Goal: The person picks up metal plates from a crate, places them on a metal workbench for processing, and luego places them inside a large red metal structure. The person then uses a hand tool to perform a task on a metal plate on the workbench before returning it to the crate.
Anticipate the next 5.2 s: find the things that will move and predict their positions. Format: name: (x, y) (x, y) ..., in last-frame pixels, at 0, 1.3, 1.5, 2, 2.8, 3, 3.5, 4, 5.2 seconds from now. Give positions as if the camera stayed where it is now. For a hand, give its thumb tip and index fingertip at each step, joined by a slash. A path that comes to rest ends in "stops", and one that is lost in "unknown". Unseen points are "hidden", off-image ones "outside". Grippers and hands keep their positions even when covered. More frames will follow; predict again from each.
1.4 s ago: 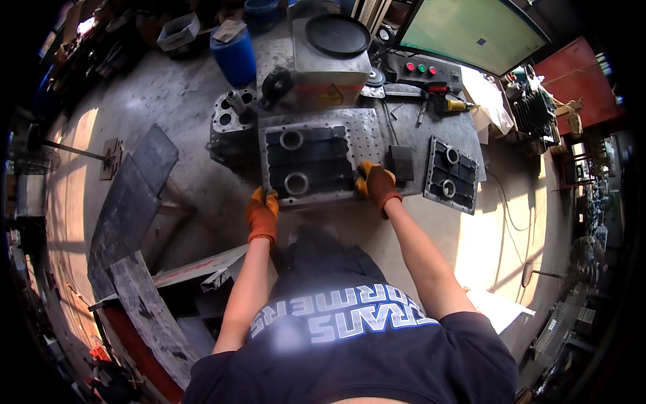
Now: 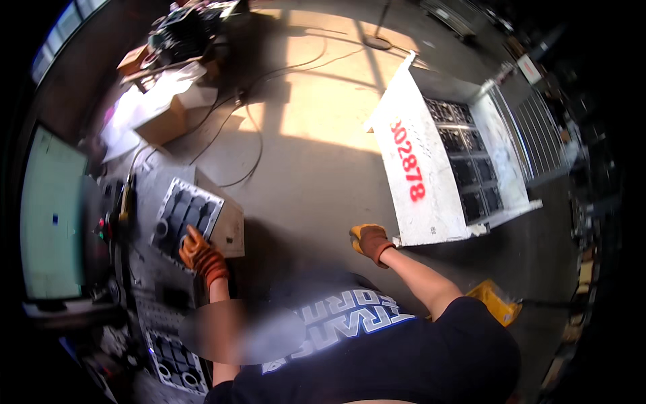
black metal cover plate with two round holes: (187, 220) (432, 109) (464, 127) (482, 188) (453, 212) (449, 215) (456, 207) (476, 196) hidden
left hand: (205, 246)/(183, 229) (425, 102)/(422, 106) (457, 123)/(454, 124) (473, 176)/(466, 184) (434, 204)/(430, 199) (432, 204)/(430, 200) (430, 187)/(428, 187) (439, 177)/(440, 177) (430, 344)/(429, 349)
right hand: (356, 240)/(357, 234) (436, 146)/(432, 145) (465, 156)/(458, 154) (470, 212)/(470, 218) (445, 231)/(448, 240) (439, 234)/(440, 242) (453, 220)/(453, 219) (498, 233)/(499, 229) (296, 290)/(295, 289)

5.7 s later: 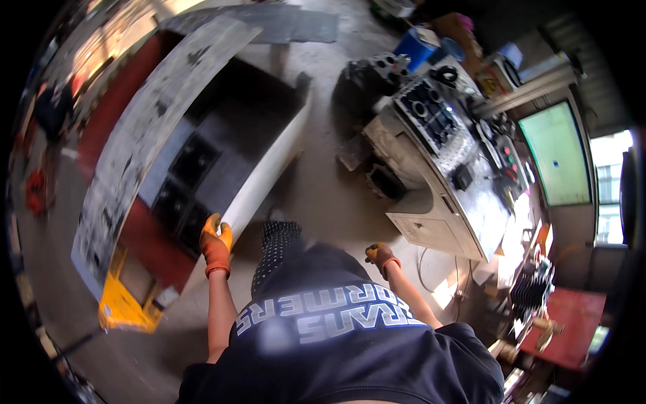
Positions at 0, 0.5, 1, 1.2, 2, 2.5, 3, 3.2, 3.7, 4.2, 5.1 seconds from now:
left hand: (223, 224)/(217, 215) (247, 196)/(241, 191) (230, 197)/(225, 193) (241, 178)/(235, 165) (309, 153)/(306, 155) (308, 142)/(305, 142) (310, 146)/(306, 145) (314, 141)/(311, 140) (308, 140)/(305, 140) (316, 138)/(313, 135) (363, 92)/(364, 92)
right hand: (366, 251)/(367, 251) (360, 260)/(361, 257) (372, 247)/(370, 246) (386, 232)/(387, 231) (398, 238)/(394, 238) (395, 231)/(392, 230) (392, 229)/(391, 229) (391, 229)/(390, 230) (441, 183)/(437, 178) (427, 171)/(430, 167) (422, 170)/(420, 171)

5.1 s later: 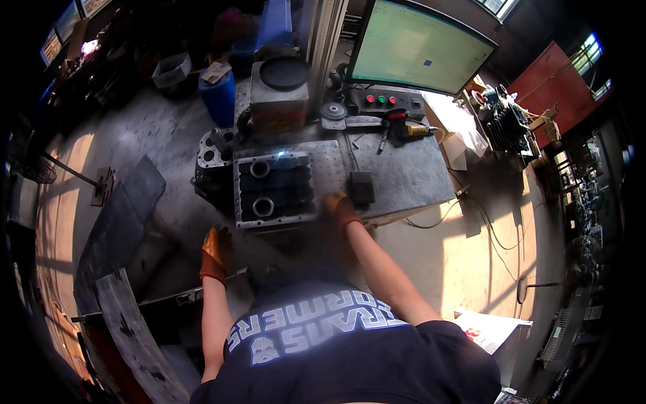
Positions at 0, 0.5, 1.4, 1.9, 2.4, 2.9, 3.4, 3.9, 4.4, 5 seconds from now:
left hand: (219, 232)/(221, 224) (246, 225)/(232, 205) (243, 229)/(231, 206) (232, 220)/(232, 207) (229, 214)/(234, 204) (230, 215)/(235, 205) (238, 221)/(233, 206) (231, 201)/(235, 195) (229, 190)/(240, 189) (234, 192)/(242, 194)
right hand: (330, 199)/(328, 200) (333, 198)/(338, 190) (334, 194)/(337, 191) (335, 193)/(334, 195) (336, 196)/(340, 192) (335, 194)/(338, 192) (335, 194)/(339, 192) (330, 195)/(331, 193) (335, 189)/(340, 187) (332, 195)/(334, 193)

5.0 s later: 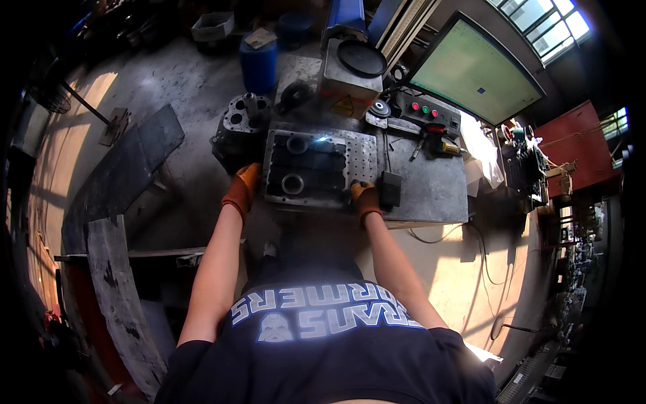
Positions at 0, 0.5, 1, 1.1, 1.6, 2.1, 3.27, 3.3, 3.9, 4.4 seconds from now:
black metal cover plate with two round holes: (307, 168) (307, 168) (307, 168) (307, 168) (306, 171) (358, 176) (439, 205) stops
left hand: (257, 164)/(263, 167) (257, 165)/(262, 167) (257, 165)/(260, 167) (257, 166)/(259, 166) (256, 168)/(253, 168) (301, 175)/(301, 178) (226, 295)/(228, 286) (215, 301)/(218, 293) (181, 324)/(177, 326) (179, 332)/(174, 333)
right hand: (352, 188)/(354, 186) (354, 189)/(353, 187) (353, 188)/(352, 187) (351, 185)/(354, 186) (352, 184)/(356, 189) (395, 187)/(394, 188) (377, 234)/(374, 229) (369, 232)/(366, 227) (177, 247)/(192, 243) (177, 248)/(191, 244)

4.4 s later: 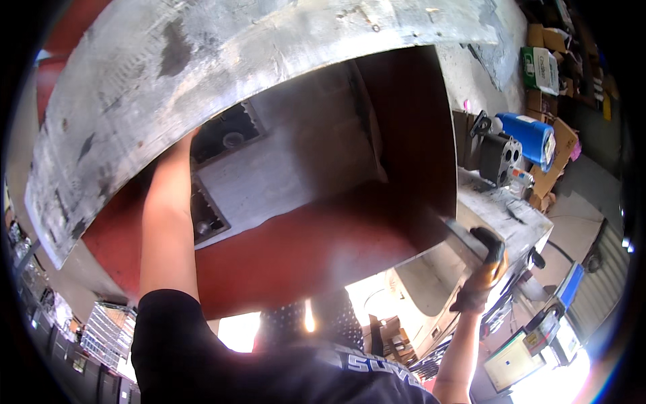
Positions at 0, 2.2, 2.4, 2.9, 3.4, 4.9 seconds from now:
black metal cover plate with two round holes: (224, 135) (489, 279) (489, 277) (497, 294) (498, 296) (494, 289)
left hand: (194, 100)/(187, 93) (486, 284)/(476, 276) (485, 284)/(465, 270) (481, 285)/(459, 284) (490, 259)/(496, 243) (484, 251)/(493, 240)
right hand: (498, 245)/(481, 235) (462, 273)/(461, 268) (460, 278)/(458, 274) (470, 299)/(469, 297) (462, 305)/(459, 302) (458, 300)/(457, 299)

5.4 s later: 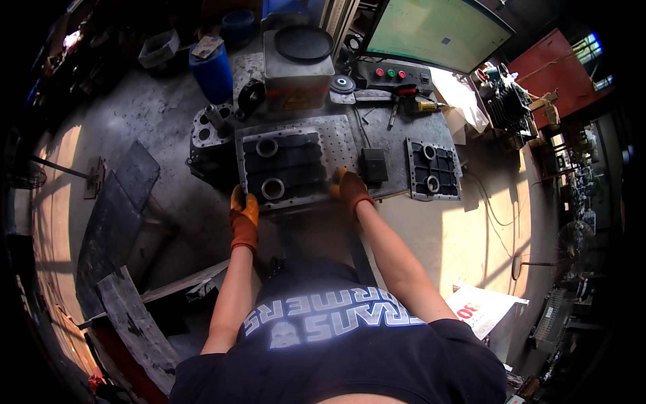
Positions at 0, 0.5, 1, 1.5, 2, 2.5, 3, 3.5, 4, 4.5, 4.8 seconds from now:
black metal cover plate with two round holes: (433, 169) (433, 169) (433, 169) (433, 169) (434, 169) (427, 165) (474, 160) (505, 318) (494, 357) (484, 348) (479, 340)
left hand: (248, 195)/(239, 186) (249, 194)/(240, 185) (231, 216)/(221, 210) (334, 234)/(330, 232) (410, 197)/(427, 181) (407, 177)/(423, 170) (472, 175)/(476, 161) (510, 319)/(508, 317) (500, 350)/(497, 352) (495, 314)/(496, 314) (496, 314)/(498, 315)
right hand: (330, 188)/(337, 180) (330, 188)/(336, 179) (375, 192)/(378, 187) (397, 245)/(403, 243) (392, 342)/(391, 345) (391, 334)/(387, 336) (445, 314)/(444, 313) (488, 329)/(484, 322) (473, 358)/(470, 356) (474, 354)/(470, 352) (466, 346)/(466, 346)

